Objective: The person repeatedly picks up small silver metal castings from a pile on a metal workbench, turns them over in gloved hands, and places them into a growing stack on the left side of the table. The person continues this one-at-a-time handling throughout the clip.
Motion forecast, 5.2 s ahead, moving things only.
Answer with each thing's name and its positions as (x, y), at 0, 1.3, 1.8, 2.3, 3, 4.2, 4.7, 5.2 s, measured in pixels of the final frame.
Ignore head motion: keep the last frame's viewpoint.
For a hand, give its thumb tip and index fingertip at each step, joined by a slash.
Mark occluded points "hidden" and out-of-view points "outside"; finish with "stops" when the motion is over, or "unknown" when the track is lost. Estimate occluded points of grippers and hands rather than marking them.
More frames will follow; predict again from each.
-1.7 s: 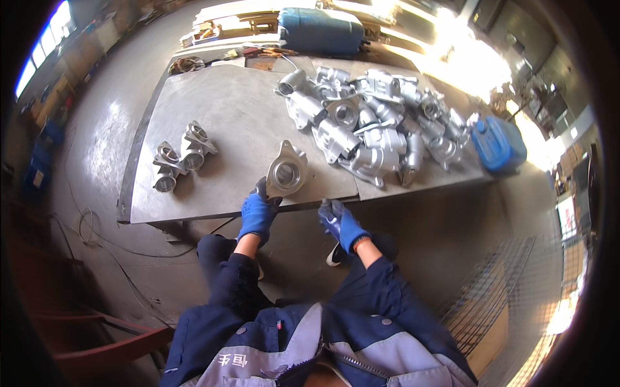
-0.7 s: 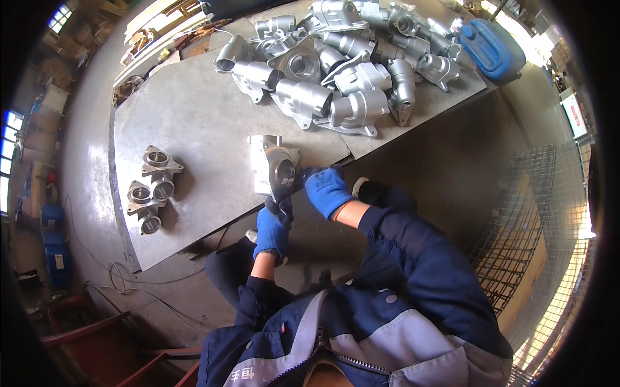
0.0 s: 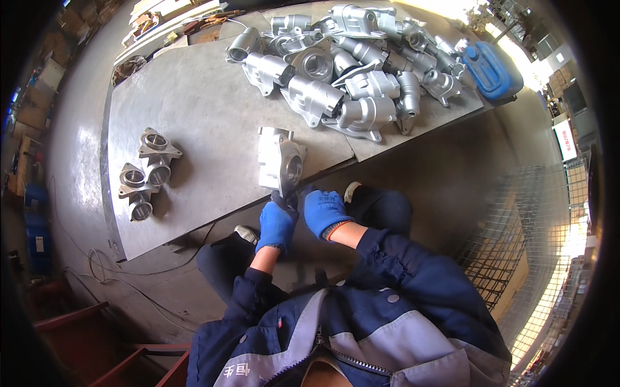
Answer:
silver metal casting with triangular flange: (281, 162) (276, 147) (269, 149) (273, 161) (283, 162) (267, 150) (267, 152) (273, 140)
small dark deburring tool: (305, 191) (291, 124) (289, 133) hidden hidden (294, 137) (291, 144) (294, 163)
left hand: (292, 197)/(283, 199) (286, 181)/(277, 183) (273, 171)/(267, 180) (280, 126)/(282, 125) (279, 124)/(277, 120) (261, 134)/(259, 122) (262, 136)/(261, 129) (267, 117)/(266, 117)
right hand: (308, 201)/(309, 200) (296, 129)/(297, 127) (291, 146)/(293, 141) (288, 164)/(290, 161) (291, 229)/(292, 230) (294, 141)/(294, 141) (291, 149)/(293, 144) (294, 167)/(299, 163)

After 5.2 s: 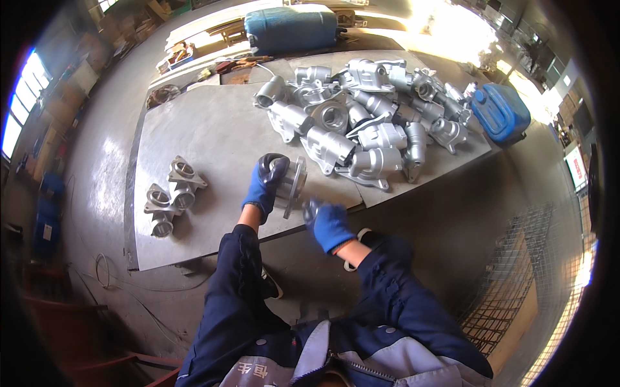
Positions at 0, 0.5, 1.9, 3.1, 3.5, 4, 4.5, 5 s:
silver metal casting with triangular flange: (290, 184) (294, 171) (288, 174) (283, 195) (288, 191) (285, 194) (283, 198) (281, 192)
small dark deburring tool: (307, 206) (319, 153) (296, 220) (289, 182) (314, 208) (292, 183) (305, 208) (313, 215)
left hand: (286, 162)/(285, 163) (289, 143)/(290, 151) (279, 147)/(280, 149) (270, 207)/(271, 186) (273, 207)/(266, 199) (274, 208)/(268, 191) (263, 208)/(266, 186) (263, 209)/(265, 186)
right hand: (306, 209)/(312, 206) (322, 157)/(323, 156) (290, 225)/(295, 220) (295, 191)/(296, 187) (313, 211)/(316, 210) (297, 190)/(299, 189) (305, 210)/(307, 210) (315, 219)/(315, 220)

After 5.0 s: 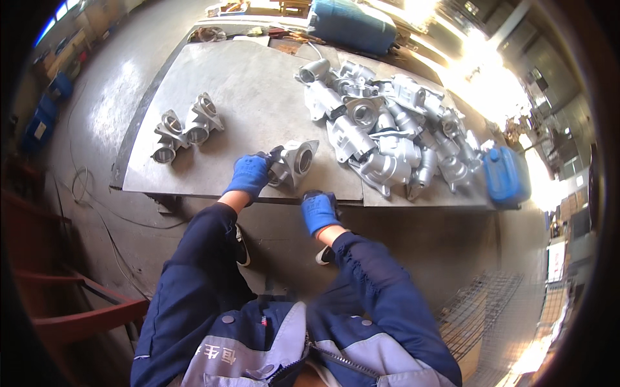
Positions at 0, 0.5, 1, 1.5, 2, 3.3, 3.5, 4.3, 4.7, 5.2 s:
silver metal casting with triangular flange: (292, 163) (292, 167) (294, 170) (285, 166) (207, 148) (214, 145) stops
silver metal casting with triangular flange: (350, 138) (350, 138) (350, 138) (350, 138) (350, 138) (281, 176) stops
small dark deburring tool: (311, 195) (316, 176) (312, 186) (308, 197) (393, 205) (298, 193) (292, 203) (306, 181) (300, 197) (309, 165)
left hand: (269, 172)/(278, 151) (273, 180)/(276, 155) (276, 179)/(273, 162) (269, 174)/(266, 156) (175, 162)/(168, 150) (279, 191)/(297, 166) (277, 191)/(294, 167) (277, 194)/(294, 169) (278, 187)/(296, 157) (277, 187)/(294, 160)
right hand: (311, 200)/(311, 201) (317, 181)/(316, 183) (315, 156)/(319, 158) (313, 198)/(317, 199) (388, 196)/(389, 199) (298, 199)/(297, 198) (288, 212)/(288, 211) (309, 186)/(308, 185) (300, 199)/(298, 199) (312, 170)/(311, 171)

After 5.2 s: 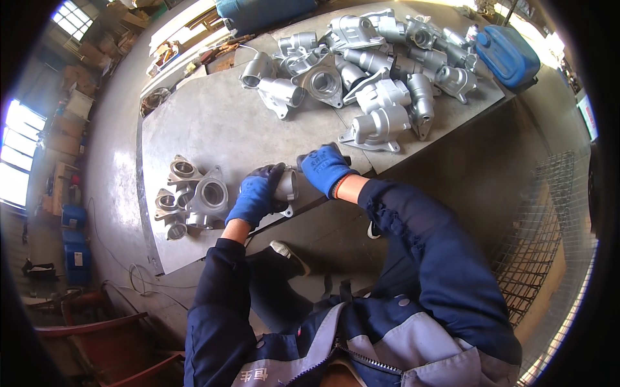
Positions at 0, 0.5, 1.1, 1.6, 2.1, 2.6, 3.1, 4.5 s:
silver metal casting with triangular flange: (280, 188) (283, 187) (278, 182) (289, 163) (291, 165) (277, 176) (286, 167) (289, 163)
small dark deburring tool: (301, 163) (306, 182) (308, 161) (309, 144) (311, 150) (308, 182) (309, 150) (342, 193)
left hand: (284, 200)/(285, 167) (285, 200)/(288, 168) (281, 182)/(279, 153) (278, 172)/(278, 149) (276, 169)/(276, 154) (269, 172)/(267, 161) (283, 175)/(278, 148) (296, 191)/(286, 171)
right hand: (307, 166)/(308, 166) (308, 188)/(311, 188) (286, 185)/(287, 178) (303, 149)/(306, 154) (315, 155)/(317, 155) (299, 183)/(303, 188) (312, 153)/(312, 154) (336, 198)/(336, 186)

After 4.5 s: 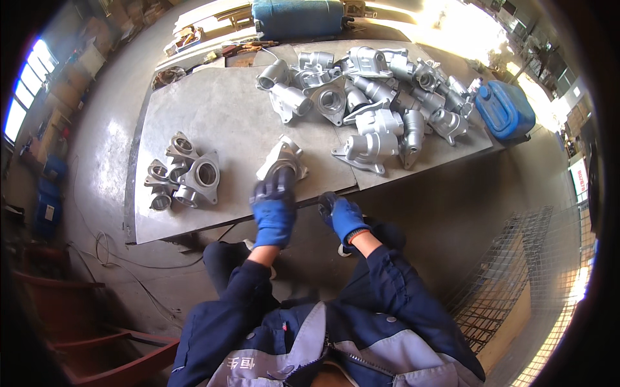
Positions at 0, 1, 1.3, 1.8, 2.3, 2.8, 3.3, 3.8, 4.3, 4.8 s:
silver metal casting with triangular flange: (284, 163) (288, 169) (285, 171) (285, 165) (285, 166) (283, 164) (284, 176) (290, 173) (292, 172) (268, 163)
small dark deburring tool: (324, 202) (289, 194) (308, 169) (299, 190) (298, 149) (299, 151) (294, 177) (289, 202) (303, 180) (280, 147)
left hand: (283, 190)/(279, 169) (280, 209)/(266, 178) (283, 208)/(264, 178) (286, 199)/(267, 182) (292, 196)/(267, 176) (289, 195)/(271, 181) (295, 144)/(297, 143) (294, 143)/(293, 144) (263, 178)/(269, 188) (246, 144)/(254, 151)
right hand: (318, 205)/(320, 195) (282, 206)/(286, 214) (312, 174)/(313, 172) (301, 189)/(305, 191) (300, 161)/(302, 156) (299, 161)/(302, 157) (296, 172)/(299, 171) (290, 208)/(289, 207) (297, 183)/(302, 181) (274, 147)/(272, 157)

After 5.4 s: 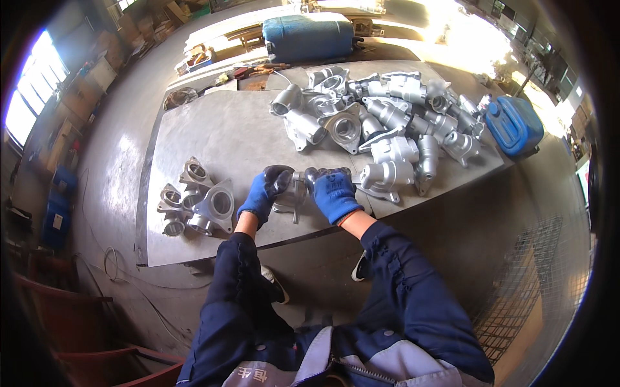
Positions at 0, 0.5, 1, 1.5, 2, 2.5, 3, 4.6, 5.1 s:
silver metal casting with triangular flange: (290, 194) (290, 194) (295, 176) (294, 171) (298, 173) (291, 197) (290, 203) (296, 187) (233, 152)
small dark deburring tool: (310, 175) (304, 227) (319, 155) (312, 169) (299, 203) (307, 208) (305, 202) (352, 206) (348, 244)
left hand: (288, 175)/(290, 173) (286, 169)/(287, 169) (290, 140)/(293, 153) (293, 136)/(294, 149) (292, 138)/(294, 149) (290, 171)/(291, 175) (268, 221)/(275, 192) (278, 202)/(277, 182) (232, 165)/(220, 158)
right hand: (312, 182)/(312, 178) (308, 225)/(311, 225) (320, 159)/(321, 158) (313, 175)/(314, 172) (300, 212)/(299, 210) (298, 222)/(304, 207) (302, 207)/(305, 204) (353, 211)/(356, 213) (348, 249)/(339, 249)

